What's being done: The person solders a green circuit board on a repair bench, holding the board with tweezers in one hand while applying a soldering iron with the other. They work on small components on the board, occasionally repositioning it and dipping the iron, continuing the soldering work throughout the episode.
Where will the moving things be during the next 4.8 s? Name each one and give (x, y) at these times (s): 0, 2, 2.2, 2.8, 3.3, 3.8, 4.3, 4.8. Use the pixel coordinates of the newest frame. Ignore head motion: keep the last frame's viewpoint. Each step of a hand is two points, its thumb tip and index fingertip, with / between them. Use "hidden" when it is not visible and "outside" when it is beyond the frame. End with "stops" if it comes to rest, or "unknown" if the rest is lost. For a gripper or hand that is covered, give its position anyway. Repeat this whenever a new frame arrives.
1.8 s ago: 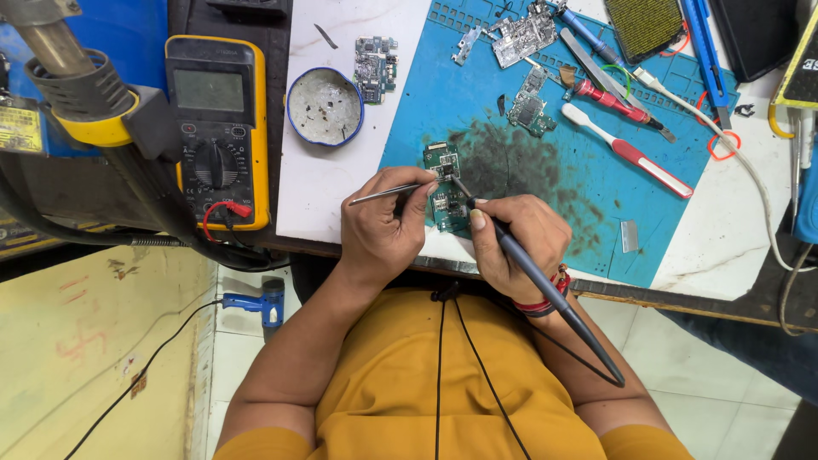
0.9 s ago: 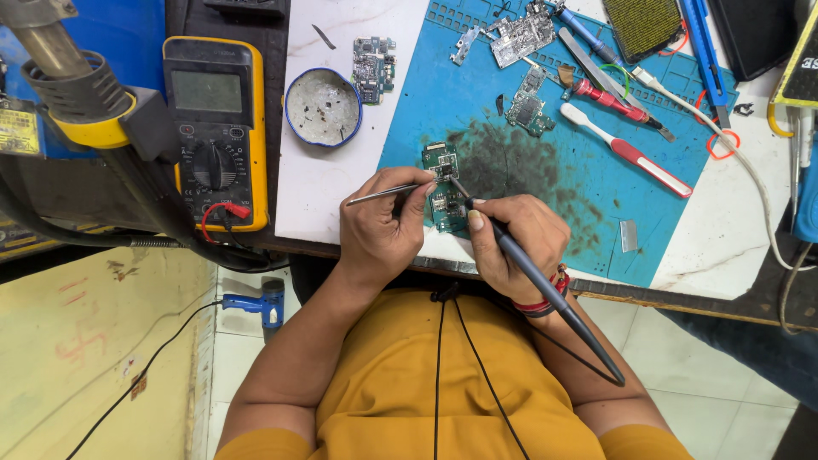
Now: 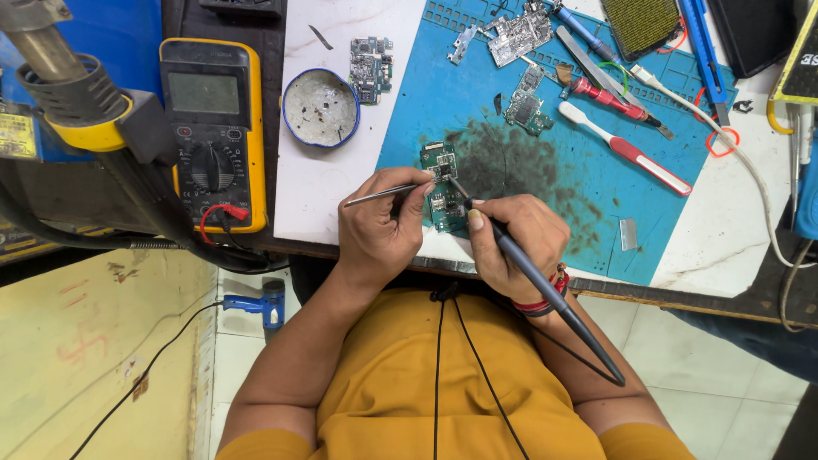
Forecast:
green circuit board: (445, 188) (447, 213) (446, 214) (450, 219) (464, 235) (457, 228) (453, 215) (455, 211)
metal tweezers: (387, 193) (391, 217) (391, 219) (385, 217) (398, 224) (394, 220) stops
soldering iron: (525, 264) (527, 288) (527, 290) (520, 289) (488, 265) (501, 277) stops
left hand: (428, 183)/(424, 174) (432, 207)/(428, 201) (431, 210)/(427, 203) (427, 211)/(423, 205) (436, 223)/(433, 218) (432, 221)/(430, 216) (429, 211)/(426, 208) (430, 210)/(427, 205)
right hand: (475, 207)/(483, 207) (476, 233)/(484, 232) (475, 235)/(483, 234) (477, 238)/(485, 228) (473, 254)/(475, 226) (473, 247)/(488, 231) (463, 238)/(473, 233) (463, 238)/(472, 232)

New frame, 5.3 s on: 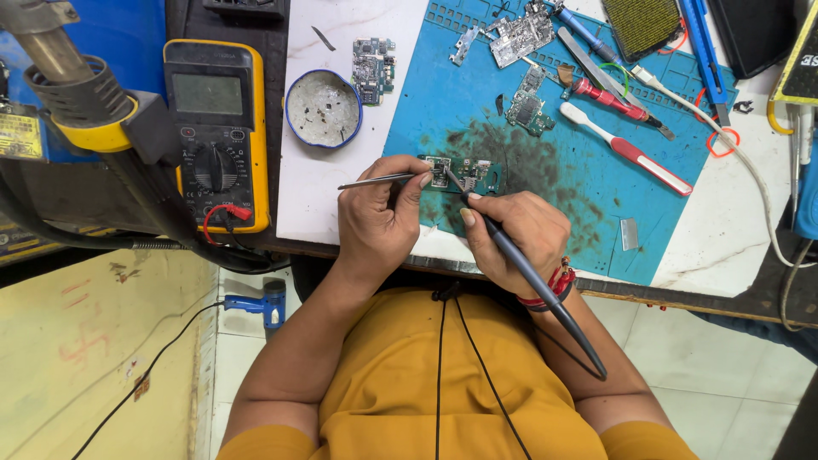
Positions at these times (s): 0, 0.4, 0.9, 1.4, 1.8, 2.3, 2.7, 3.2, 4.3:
green circuit board: (458, 175) (459, 173) (458, 173) (459, 174) (462, 172) (470, 168) (472, 169) (467, 170) (465, 157)
metal tweezers: (385, 179) (385, 177) (383, 178) (384, 178) (385, 176) (390, 171) (393, 172) (389, 171) (369, 152)
soldering iron: (515, 256) (518, 255) (518, 255) (520, 256) (525, 255) (532, 254) (530, 252) (530, 254) outside
left hand: (424, 173)/(420, 166) (426, 172)/(422, 165) (425, 170)/(421, 163) (425, 170)/(421, 163) (427, 168)/(422, 161) (435, 164)/(429, 158) (435, 166)/(431, 160) (430, 166)/(426, 160) (417, 157)/(414, 147)
right hand: (467, 208)/(476, 200) (470, 207)/(477, 200) (470, 206)/(477, 199) (471, 208)/(476, 200) (473, 205)/(481, 197) (481, 201)/(489, 193) (480, 202)/(489, 194) (477, 201)/(483, 188) outside/(784, 87)

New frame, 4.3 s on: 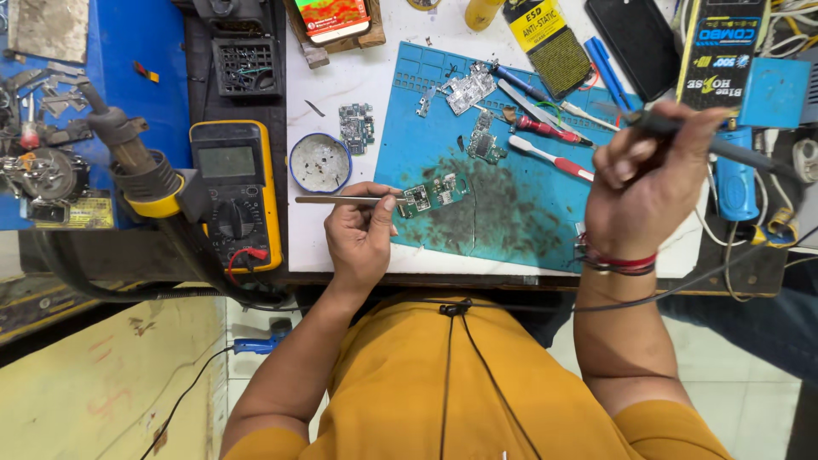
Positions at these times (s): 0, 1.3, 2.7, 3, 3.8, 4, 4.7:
metal tweezers: (350, 199) (368, 194) stops
soldering iron: (709, 141) (532, 232) (521, 235) stops
left hand: (391, 199)/(388, 191) (401, 190)/(396, 189) stops
right hand: (709, 129)/(658, 123) (470, 205)/(473, 208) (457, 206)/(463, 207) stops

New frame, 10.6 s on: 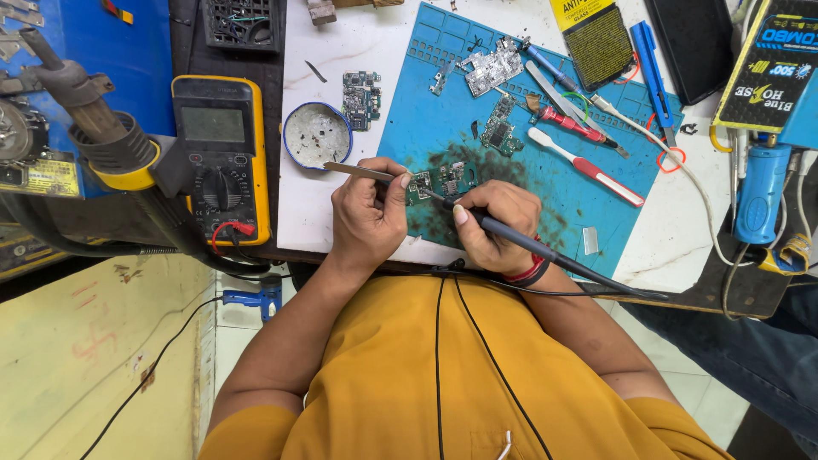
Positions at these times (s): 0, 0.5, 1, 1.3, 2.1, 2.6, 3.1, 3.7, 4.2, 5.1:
green circuit board: (438, 181) (438, 181) (430, 183) (429, 168) (415, 160) (423, 155) stops
metal tweezers: (367, 172) (368, 172) (361, 168) (362, 168) (348, 174) (366, 178) (380, 182) stops
soldering iron: (523, 239) (525, 238) (469, 224) (467, 201) (449, 196) (467, 198) (531, 243) (521, 239) (518, 245) (497, 255)
left hand: (406, 174)/(401, 172) (406, 174)/(401, 172) (399, 168)/(393, 167) (401, 169)/(395, 167) (388, 169)/(378, 161) (406, 176)/(398, 166) (412, 176)/(410, 170) stops
right hand: (458, 205)/(466, 207) (462, 206)/(468, 208) (449, 211)/(445, 178) (446, 182)/(449, 148) (410, 204)/(433, 145) (440, 196)/(452, 153) (474, 203)/(479, 198) (462, 197)/(469, 194) (460, 200)/(465, 194) (453, 210)/(457, 201)

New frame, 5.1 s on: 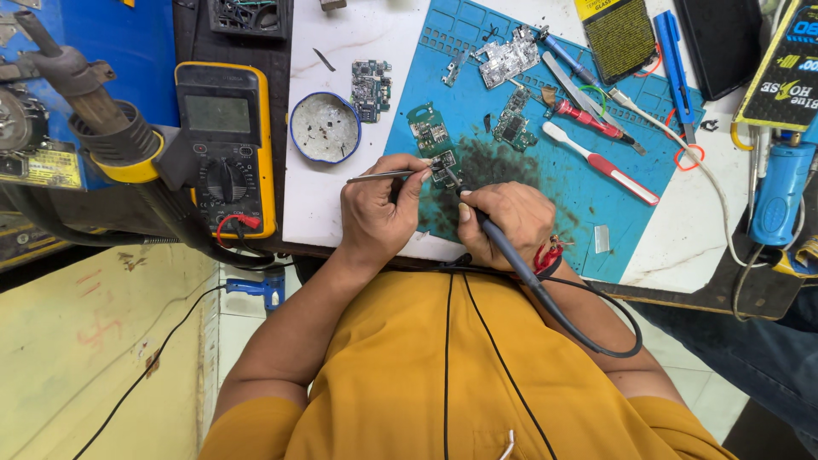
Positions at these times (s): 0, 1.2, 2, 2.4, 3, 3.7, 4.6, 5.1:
soldering iron: (509, 252) (508, 252) (522, 247) (522, 247) (522, 245) (532, 248) (541, 235) (474, 197)
right hand: (464, 204)/(469, 196) (462, 201)/(469, 195) (465, 197)/(480, 195) (462, 199)/(478, 194) (464, 196)/(479, 193) (467, 195)/(482, 194) (474, 190)/(486, 188) (439, 190)/(457, 150)

